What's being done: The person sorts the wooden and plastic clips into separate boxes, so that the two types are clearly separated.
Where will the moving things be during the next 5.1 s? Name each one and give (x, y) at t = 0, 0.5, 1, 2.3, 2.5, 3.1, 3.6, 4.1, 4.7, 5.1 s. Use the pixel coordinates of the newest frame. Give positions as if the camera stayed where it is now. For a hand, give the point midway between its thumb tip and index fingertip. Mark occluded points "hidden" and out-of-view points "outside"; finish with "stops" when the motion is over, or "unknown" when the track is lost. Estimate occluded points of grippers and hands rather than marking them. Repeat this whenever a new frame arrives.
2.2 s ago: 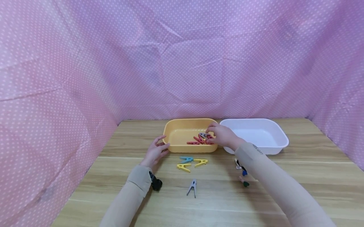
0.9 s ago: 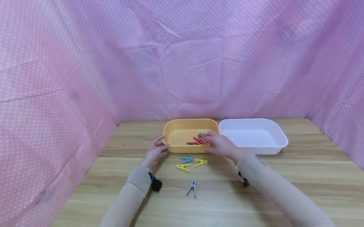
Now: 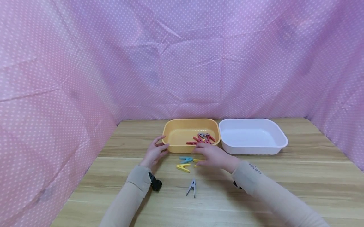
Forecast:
yellow plastic clip: (198, 161) (198, 161) (198, 161) (199, 168) (200, 170) (199, 170) (199, 164) (202, 160) (206, 158) (207, 158)
right hand: (193, 161) (193, 165) (194, 172) (195, 176) (197, 178) (196, 177) (196, 170) (199, 165) (202, 163) (204, 163)

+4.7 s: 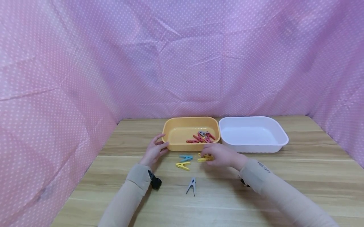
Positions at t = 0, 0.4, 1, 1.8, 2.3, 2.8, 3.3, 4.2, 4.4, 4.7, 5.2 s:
yellow plastic clip: (206, 158) (207, 157) (210, 155) (214, 148) (217, 144) (217, 141) (215, 137) (212, 129) (211, 129) (210, 130) (208, 131)
right hand: (202, 162) (204, 162) (207, 160) (212, 152) (215, 147) (215, 144) (213, 141) (210, 132) (209, 132) (208, 132) (206, 134)

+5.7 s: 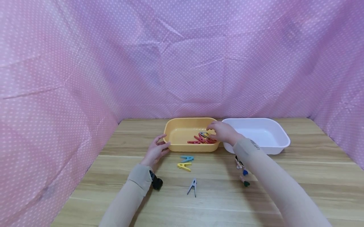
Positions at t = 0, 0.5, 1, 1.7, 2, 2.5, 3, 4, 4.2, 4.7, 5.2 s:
right hand: (207, 135) (203, 136) (199, 141) (197, 155) (196, 161) (193, 167) (188, 177) (186, 189) (186, 191) (187, 196) (188, 198)

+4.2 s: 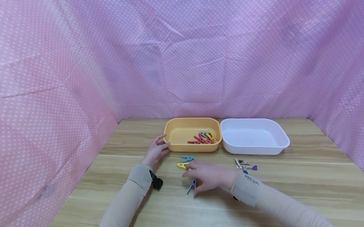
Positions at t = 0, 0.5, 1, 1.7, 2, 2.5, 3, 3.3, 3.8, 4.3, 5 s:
gray plastic clip: (192, 186) (192, 186) (193, 187) (193, 188) (193, 186) (193, 183) (195, 174) (196, 170) (199, 163) (203, 157) (205, 149)
right hand: (186, 188) (187, 193) (188, 195) (189, 195) (189, 192) (189, 188) (189, 178) (189, 174) (193, 167) (197, 161) (199, 152)

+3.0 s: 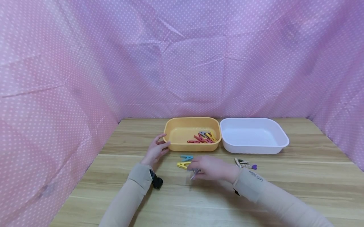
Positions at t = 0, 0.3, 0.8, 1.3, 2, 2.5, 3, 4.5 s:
gray plastic clip: (195, 173) (196, 169) (199, 162) (203, 157) (205, 148) (204, 137) (203, 129) (193, 137)
right hand: (189, 177) (189, 173) (193, 166) (197, 160) (199, 152) (200, 139) (199, 132) (196, 134)

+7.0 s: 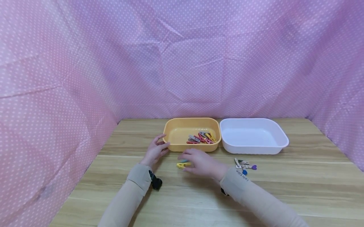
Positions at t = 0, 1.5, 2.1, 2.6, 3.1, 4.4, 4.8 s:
yellow plastic clip: (183, 165) (183, 165) (183, 165) (182, 169) (184, 172) (186, 162) (190, 156)
right hand: (178, 167) (179, 177) (180, 179) (182, 178) (182, 179) (187, 167) (191, 161)

